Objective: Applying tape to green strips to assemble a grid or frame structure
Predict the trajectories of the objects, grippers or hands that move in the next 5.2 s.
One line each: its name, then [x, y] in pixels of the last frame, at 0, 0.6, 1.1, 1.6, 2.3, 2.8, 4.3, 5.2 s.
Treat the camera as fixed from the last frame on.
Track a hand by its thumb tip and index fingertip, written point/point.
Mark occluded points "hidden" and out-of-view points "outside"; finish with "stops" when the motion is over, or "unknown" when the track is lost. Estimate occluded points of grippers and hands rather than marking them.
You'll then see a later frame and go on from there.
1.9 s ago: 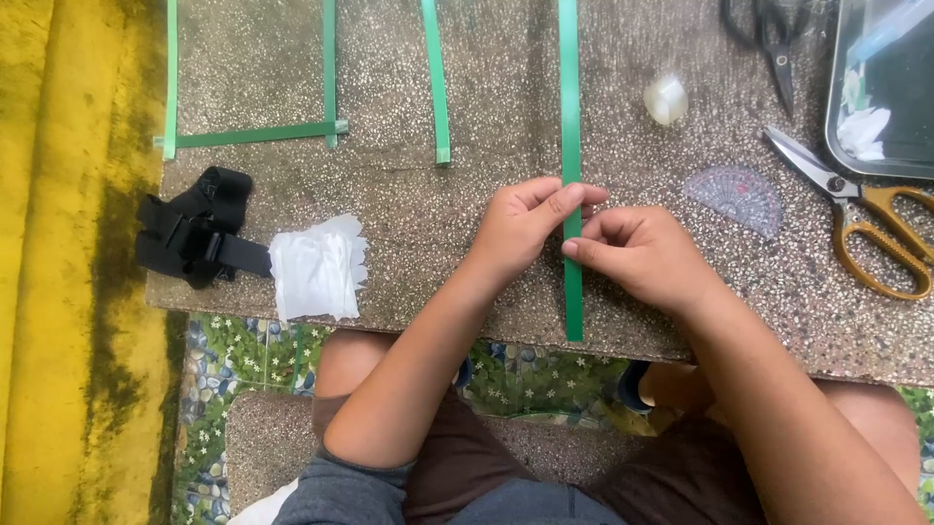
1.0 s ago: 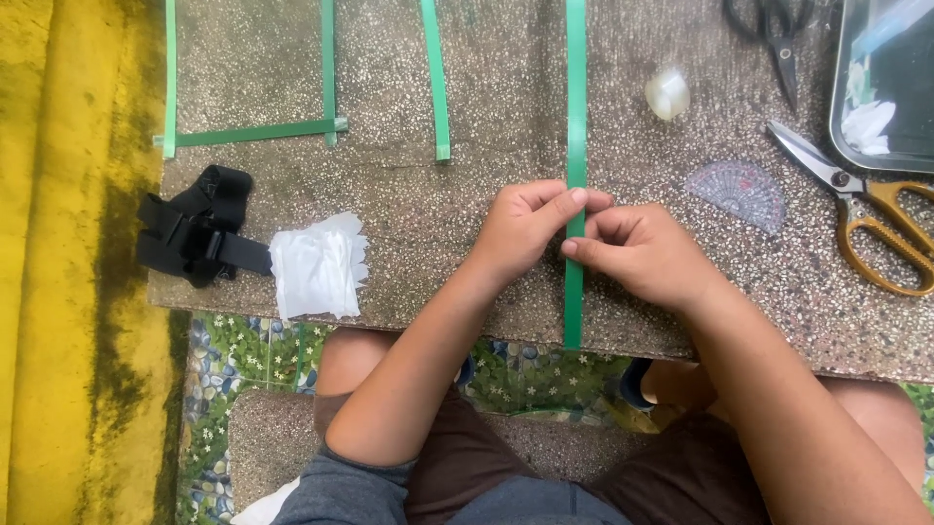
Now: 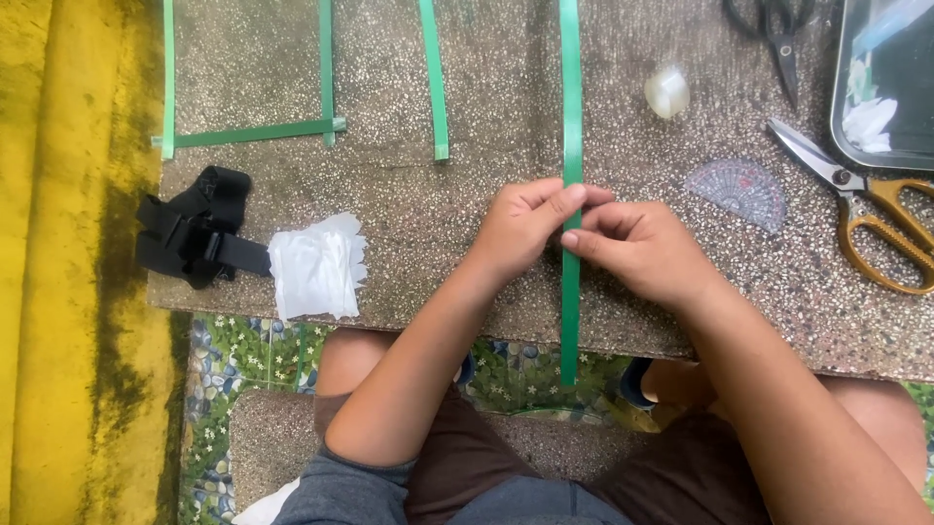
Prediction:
long green plastic strip: [572, 182] [570, 205] [572, 212] [573, 218] [574, 224] [571, 243] [560, 258] [567, 233]
right hand: [570, 240]/[573, 249] [570, 248]/[574, 259] [571, 242]/[572, 257] [568, 246]/[573, 259] [574, 250]/[576, 262] [565, 265]/[576, 279] [564, 274]/[570, 284] [567, 258]/[573, 268]

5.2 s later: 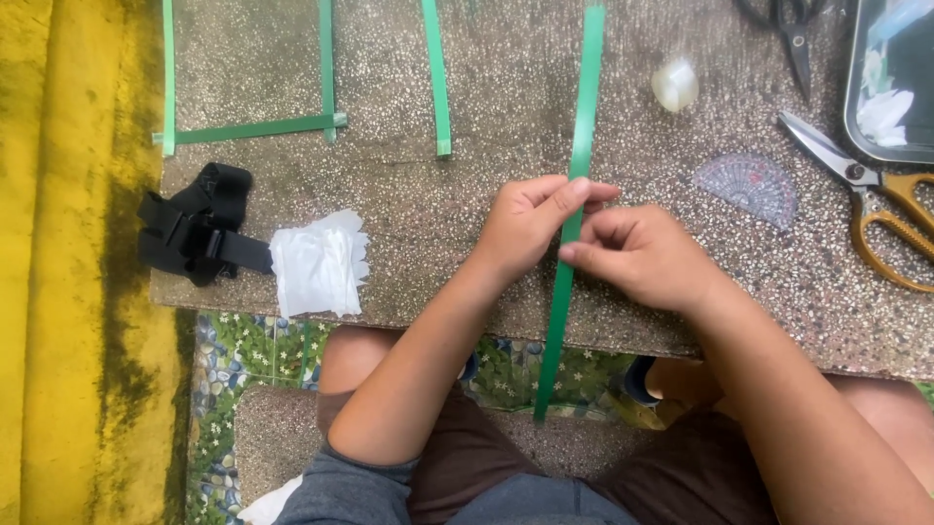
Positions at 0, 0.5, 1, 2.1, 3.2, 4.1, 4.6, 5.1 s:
long green plastic strip: [571, 230] [569, 222] [571, 216] [575, 203] [618, 176] [561, 160] [557, 149] [500, 125]
left hand: [589, 178]/[611, 187] [580, 171]/[605, 180] [587, 177]/[603, 180] [585, 174]/[600, 174] [623, 229]/[632, 213] [574, 199]/[566, 120] [565, 169]/[580, 125] [503, 134]/[530, 113]
right hand: [570, 255]/[577, 266] [566, 258]/[571, 264] [569, 254]/[572, 257] [564, 244]/[570, 247] [645, 175]/[626, 165] [734, 209]/[784, 145] [736, 216]/[773, 162] [735, 213]/[766, 175]

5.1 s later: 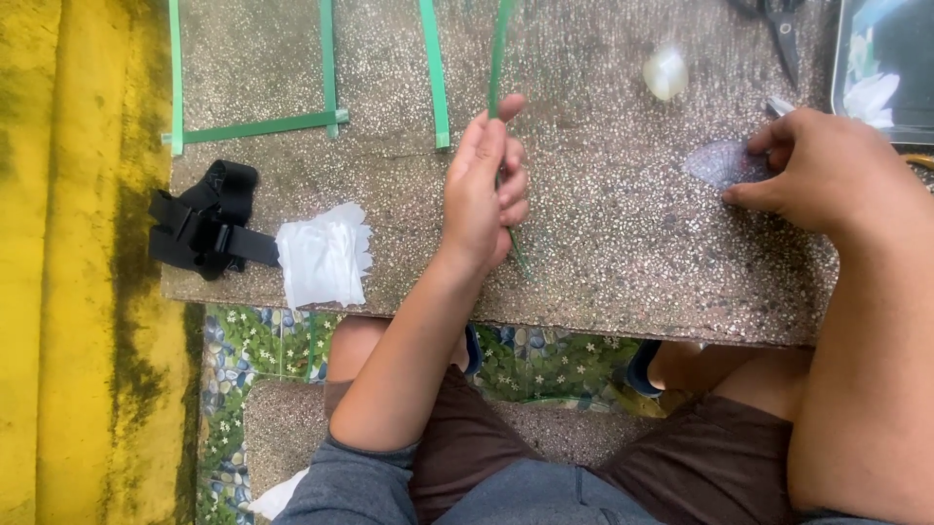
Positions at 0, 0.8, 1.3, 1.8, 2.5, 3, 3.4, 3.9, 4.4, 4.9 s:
long green plastic strip: [495, 114] [511, 136] [519, 145] [521, 148] [538, 137] [543, 138] [540, 137] [538, 136] [540, 132] [553, 121]
clear plastic protractor: [733, 165] [727, 156] [572, 218] [545, 233] [569, 206] [569, 207] [567, 209] [565, 208] [566, 208] [575, 201]
left hand: [498, 122]/[523, 102] [521, 139]/[545, 131] [530, 136]/[546, 112] [526, 133]/[542, 109] [552, 162]/[545, 104] [559, 167]/[548, 103] [547, 157]/[548, 104] [543, 154]/[546, 104] [529, 150]/[549, 109] [546, 169]/[557, 157]
right hand: [726, 197]/[757, 159] [728, 175]/[772, 168] [575, 233]/[584, 235] [554, 245]/[553, 244] [562, 232]/[562, 215] [561, 240]/[563, 234] [560, 243]/[558, 229] [557, 240]/[562, 233] [558, 240]/[562, 231] [562, 226]/[565, 217]

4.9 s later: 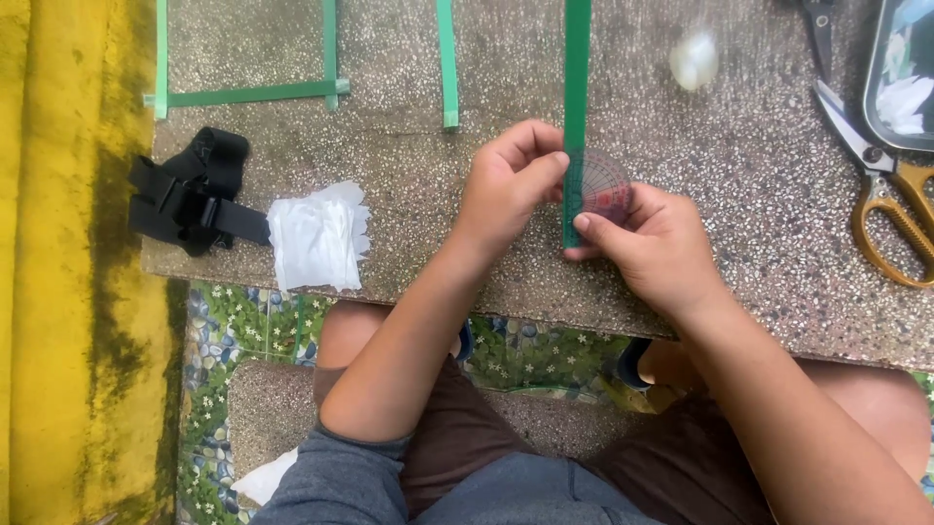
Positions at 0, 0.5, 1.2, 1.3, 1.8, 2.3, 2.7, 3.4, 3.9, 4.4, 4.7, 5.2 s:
long green plastic strip: [575, 105] [574, 102] [576, 102] [575, 103] [533, 100] [632, 109] [652, 116] [649, 115] [653, 107] [639, 123] [592, 136] [573, 140]
clear plastic protractor: [597, 194] [595, 194] [594, 192] [594, 193] [591, 192] [675, 132] [684, 130] [678, 130] [676, 129] [660, 144] [615, 169] [600, 182]
left hand: [564, 157]/[576, 145] [564, 160]/[575, 149] [573, 152]/[581, 155] [573, 155]/[580, 155] [533, 141]/[539, 143] [597, 179]/[596, 194] [609, 189]/[607, 201] [611, 193]/[612, 204] [606, 195]/[612, 202] [589, 163]/[606, 144] [575, 137]/[594, 118] [568, 141]/[575, 137]
right hand: [576, 219]/[580, 210] [578, 216]/[581, 207] [576, 214]/[580, 211] [574, 216]/[579, 211] [578, 212]/[580, 203] [642, 169]/[651, 161] [645, 162]/[653, 158] [643, 162]/[651, 161] [643, 158]/[649, 161] [635, 174]/[639, 173] [595, 201]/[599, 200] [582, 207]/[583, 195]

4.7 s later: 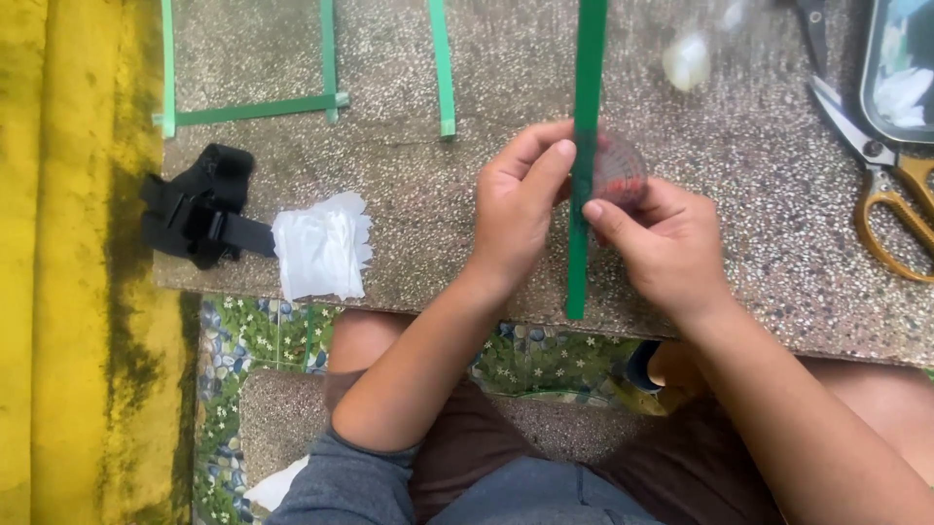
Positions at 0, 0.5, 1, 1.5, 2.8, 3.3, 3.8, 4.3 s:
long green plastic strip: [585, 140] [566, 145] [557, 144] [592, 157] [623, 166] [596, 183] [567, 191] [562, 188]
clear plastic protractor: [610, 172] [596, 185] [590, 186] [681, 129] [662, 129] [626, 160] [596, 178] [590, 184]
left hand: [567, 142]/[586, 122] [560, 146]/[568, 142] [547, 146]/[553, 146] [578, 180]/[579, 197] [606, 203]/[613, 208] [578, 154]/[593, 131] [557, 144]/[570, 143] [553, 144]/[567, 139]
right hand: [591, 204]/[595, 202] [578, 210]/[579, 199] [577, 216]/[577, 210] [647, 179]/[641, 160] [640, 162]/[636, 165] [601, 185]/[603, 185] [576, 201]/[573, 196] [569, 206]/[567, 210]

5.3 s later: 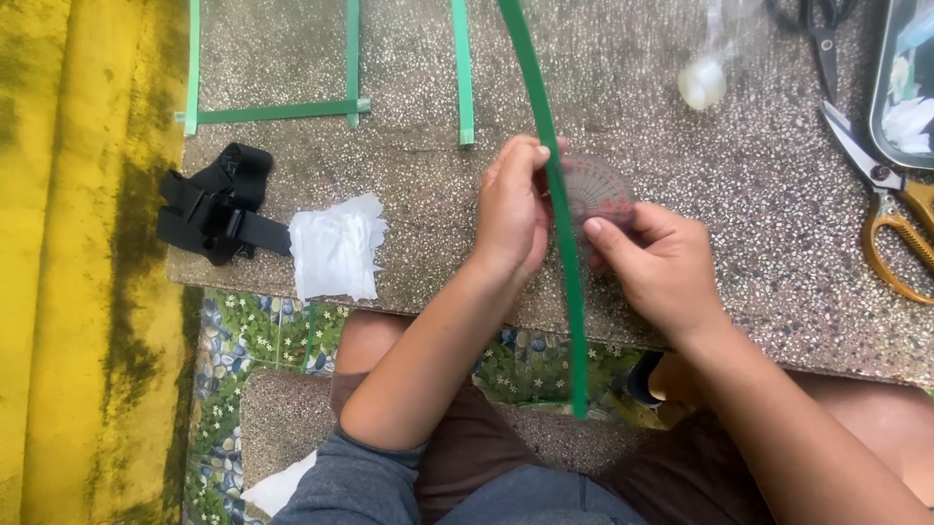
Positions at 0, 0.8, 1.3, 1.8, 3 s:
long green plastic strip: [560, 197] [559, 199] [575, 173] [579, 176] [590, 182]
clear plastic protractor: [594, 197] [764, 161] [766, 169] stops
left hand: [545, 152]/[554, 155] [558, 159]/[567, 170] [557, 183]/[558, 199] [554, 186]/[551, 198] [566, 189]/[562, 197]
right hand: [592, 217]/[590, 224] [797, 182]/[809, 154] [845, 137]/[850, 122] [841, 159]/[833, 136] [382, 249]/[364, 192]

